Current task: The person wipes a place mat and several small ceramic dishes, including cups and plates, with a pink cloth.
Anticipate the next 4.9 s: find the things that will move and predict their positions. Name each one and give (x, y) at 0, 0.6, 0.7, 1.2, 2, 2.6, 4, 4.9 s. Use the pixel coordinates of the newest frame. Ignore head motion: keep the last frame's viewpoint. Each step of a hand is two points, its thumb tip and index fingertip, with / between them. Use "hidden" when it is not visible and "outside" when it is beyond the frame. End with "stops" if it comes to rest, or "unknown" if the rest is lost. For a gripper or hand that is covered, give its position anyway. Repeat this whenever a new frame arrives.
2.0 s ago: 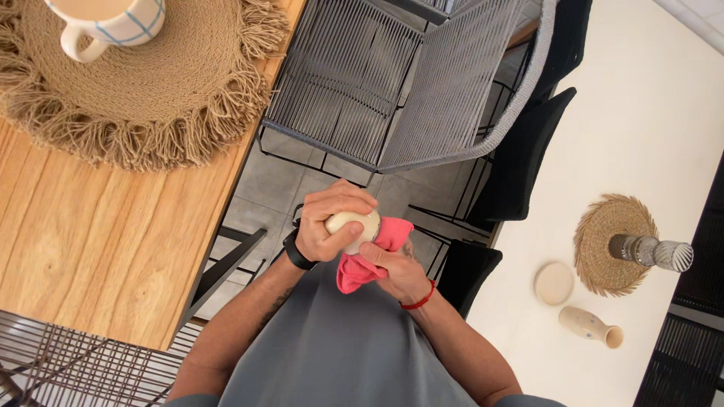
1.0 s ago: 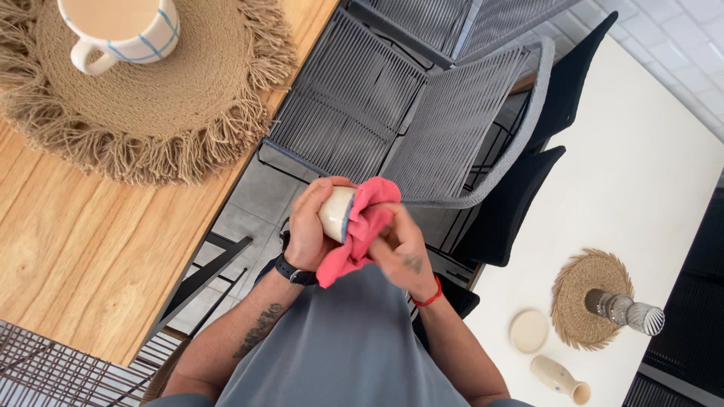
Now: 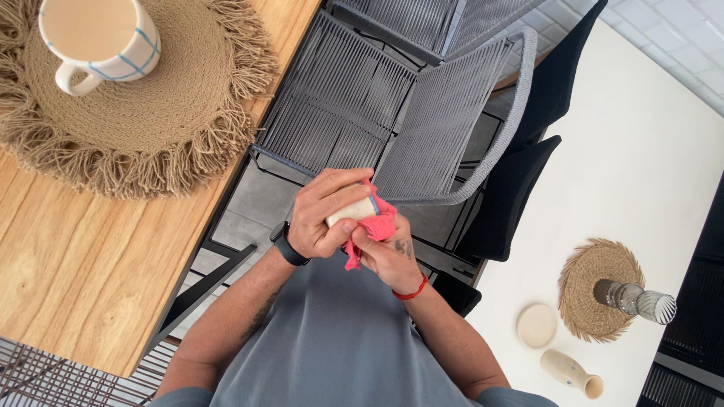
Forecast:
pink cloth: (376, 224) (370, 211) (371, 211) (360, 208) (351, 200) (242, 143) (241, 114) (303, 231)
small cream cup with blue rim: (353, 210) (347, 198) (342, 199) (330, 215) (208, 263) outside (19, 16) hidden
large white mug with blue grid lines: (100, 37) (100, 37) (100, 37) (100, 37) (100, 37) (100, 37) (114, 109) (113, 117)
left hand: (356, 226)/(373, 188) (323, 188)/(344, 166) (348, 216)/(340, 165) (309, 179)/(339, 186) (235, 298)/(192, 218) outside (80, 61)/outside (258, 257)/(248, 218)
right hand: (352, 216)/(344, 226) (351, 214)/(352, 223) (354, 200)/(355, 232) (344, 244)/(353, 235) (364, 225)/(369, 222) (231, 132)/(174, 64) (176, 150)/(172, 132) (326, 198)/(313, 187)

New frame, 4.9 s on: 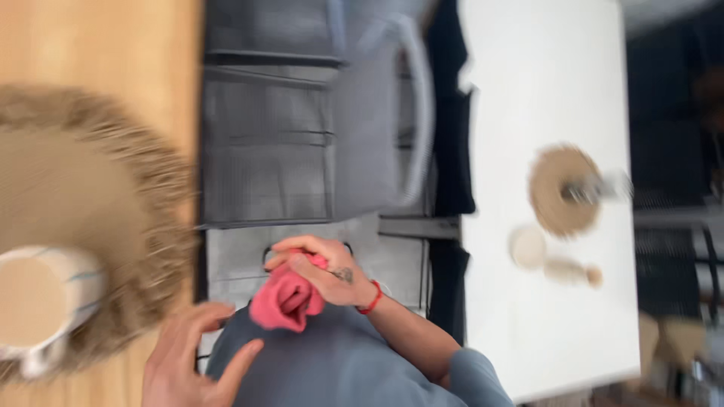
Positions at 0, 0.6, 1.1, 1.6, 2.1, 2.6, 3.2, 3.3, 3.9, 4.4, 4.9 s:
pink cloth: (288, 296) (404, 285) (398, 290) (386, 302) (344, 265) (365, 239) (334, 281) (366, 259) (329, 354) (316, 312) (306, 325)
small cream plate: (527, 246) (527, 246) (529, 245) (533, 246) (509, 240) (372, 310) (331, 360) (324, 363) (291, 332) (288, 326) (300, 312)
left hand: (259, 341)/(232, 313) (395, 291)/(384, 289) (397, 276)/(383, 276) (376, 323)/(381, 307) (345, 274)/(340, 273) (324, 325)/(375, 260) (276, 368)/(321, 301) (278, 374)/(321, 305) (254, 370)/(272, 283) (276, 370)/(257, 271) (296, 332)/(289, 270)
right hand: (294, 256)/(277, 251) (499, 264)/(489, 258) (530, 266)/(526, 271) (528, 266)/(528, 270) (527, 257)/(521, 251) (397, 298)/(390, 299) (369, 283)/(359, 293) (374, 269)/(370, 261) (343, 357)/(313, 363) (320, 327)/(298, 299) (305, 332)/(280, 321)

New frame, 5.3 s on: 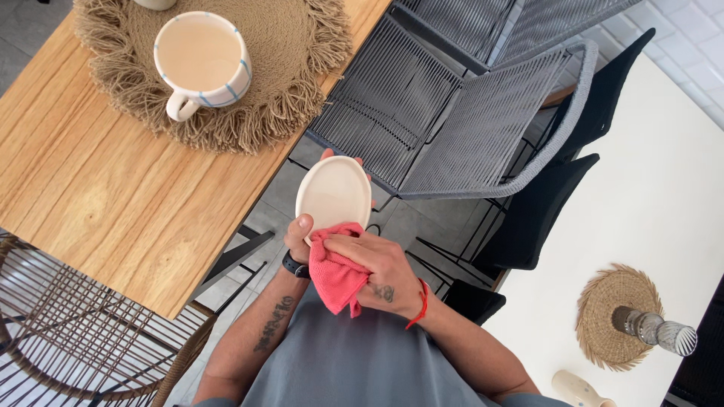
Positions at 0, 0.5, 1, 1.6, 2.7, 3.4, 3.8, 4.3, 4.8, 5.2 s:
pink cloth: (336, 269) (352, 233) (345, 254) (353, 224) (397, 185) (395, 227) (394, 224) (389, 235) (414, 230) (407, 245)
small cream plate: (334, 199) (348, 222) (350, 207) (345, 215) (362, 191) (354, 189) (357, 199) (353, 202) (353, 233) (357, 226)
left hand: (308, 217)/(328, 150) (330, 243)/(355, 173) (305, 210)/(350, 167) (322, 214)/(337, 168) (392, 202)/(397, 196) (336, 174)/(332, 163) (344, 164)/(340, 180) (329, 142)/(335, 177) (363, 201)/(334, 206) (348, 210)/(332, 202)
right hand: (332, 271)/(318, 245) (332, 245)/(321, 219) (328, 249)/(330, 201) (328, 287)/(339, 200) (392, 199)/(389, 163) (361, 216)/(376, 170) (360, 219)/(375, 203) (349, 235)/(368, 241) (405, 199)/(390, 213) (380, 220)/(387, 233)

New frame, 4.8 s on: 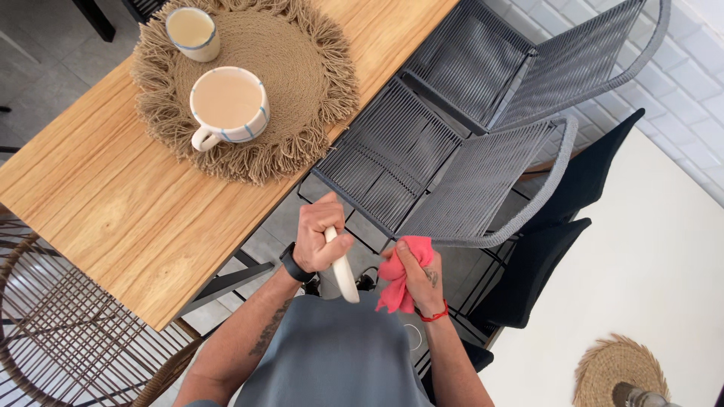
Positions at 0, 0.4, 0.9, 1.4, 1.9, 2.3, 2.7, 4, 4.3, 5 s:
pink cloth: (403, 271) (395, 286) (418, 256) (388, 159) (340, 124) (346, 136) (348, 142) (346, 136) (345, 135) (365, 126)
large white mug with blue grid lines: (230, 105) (230, 105) (230, 105) (230, 105) (230, 105) (230, 105) (230, 105) (215, 73) (210, 63) (195, 40)
small cream plate: (342, 266) (347, 261) (379, 234) (358, 94) (293, 73) (295, 84) (297, 90) (291, 99) stops
round fringed jute place mat: (247, 81) (247, 81) (247, 81) (247, 81) (249, 84) (263, 97) (273, 105) (272, 98) stops
left hand: (354, 237)/(328, 239) (337, 242)/(326, 235) (361, 234)/(373, 182) (156, 143)/(119, 108) (194, 109)/(164, 101) (201, 103)/(185, 84) (211, 73)/(217, 46) (200, 47)/(202, 39) (194, 35)/(195, 26) (96, 9)/outside
right hand: (396, 240)/(382, 253) (372, 258)/(377, 272) (397, 230)/(402, 238) (379, 119)/(388, 127) (323, 89)/(333, 94) (324, 115)/(333, 121) (330, 114)/(340, 127) (330, 119)/(344, 124) (323, 125)/(341, 122) (348, 112)/(348, 112)

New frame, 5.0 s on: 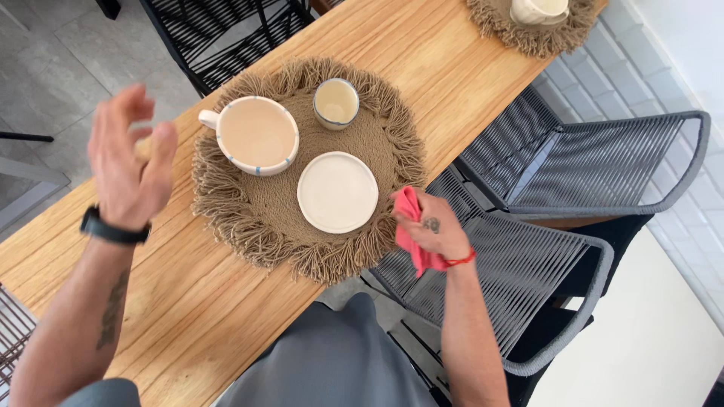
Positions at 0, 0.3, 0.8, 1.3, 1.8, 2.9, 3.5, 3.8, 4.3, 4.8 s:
pink cloth: (414, 232) (431, 175) (436, 315) outside outside outside outside outside (459, 370) (440, 334)
cream ceramic vase: hidden hidden hidden outside outside outside (452, 402) (419, 363) (410, 320) (397, 313)
left hand: (164, 120)/(148, 89) (180, 226)/(172, 230) (331, 320)/(310, 319) outside outside outside outside/(449, 380) outside/(436, 357) (440, 356)/(417, 311) (425, 333)/(405, 312)
right hand: (398, 214)/(398, 214) (434, 162)/(444, 174) (425, 290)/(417, 293) outside outside outside outside/(480, 401) outside (444, 401)/(469, 360) (442, 362)/(428, 338)

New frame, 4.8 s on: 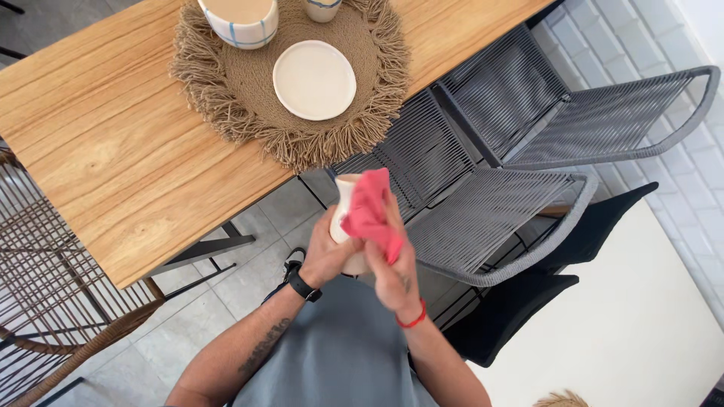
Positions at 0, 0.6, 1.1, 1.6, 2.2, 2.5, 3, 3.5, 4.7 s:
pink cloth: (371, 213) (419, 239) (363, 267) (359, 270) (356, 263) (359, 258) (382, 288) (379, 249) (380, 264)
cream ceramic vase: (347, 222) (344, 236) (342, 250) (351, 249) (357, 230) (357, 235) (355, 282) (381, 238) (357, 251)
left hand: (370, 237)/(355, 221) (363, 253)/(354, 231) (349, 293)/(347, 246) (345, 298)/(357, 249) (359, 256)/(347, 212) (364, 271)/(350, 220) (339, 321)/(370, 286) (364, 245)/(370, 218) (356, 296)/(358, 248)
right hand: (369, 238)/(360, 217) (422, 243)/(435, 255) (346, 265)/(363, 220) (370, 291)/(391, 208) (349, 259)/(358, 274) (327, 277)/(357, 253) (394, 305)/(387, 201) (397, 222)/(405, 199) (375, 253)/(395, 205)

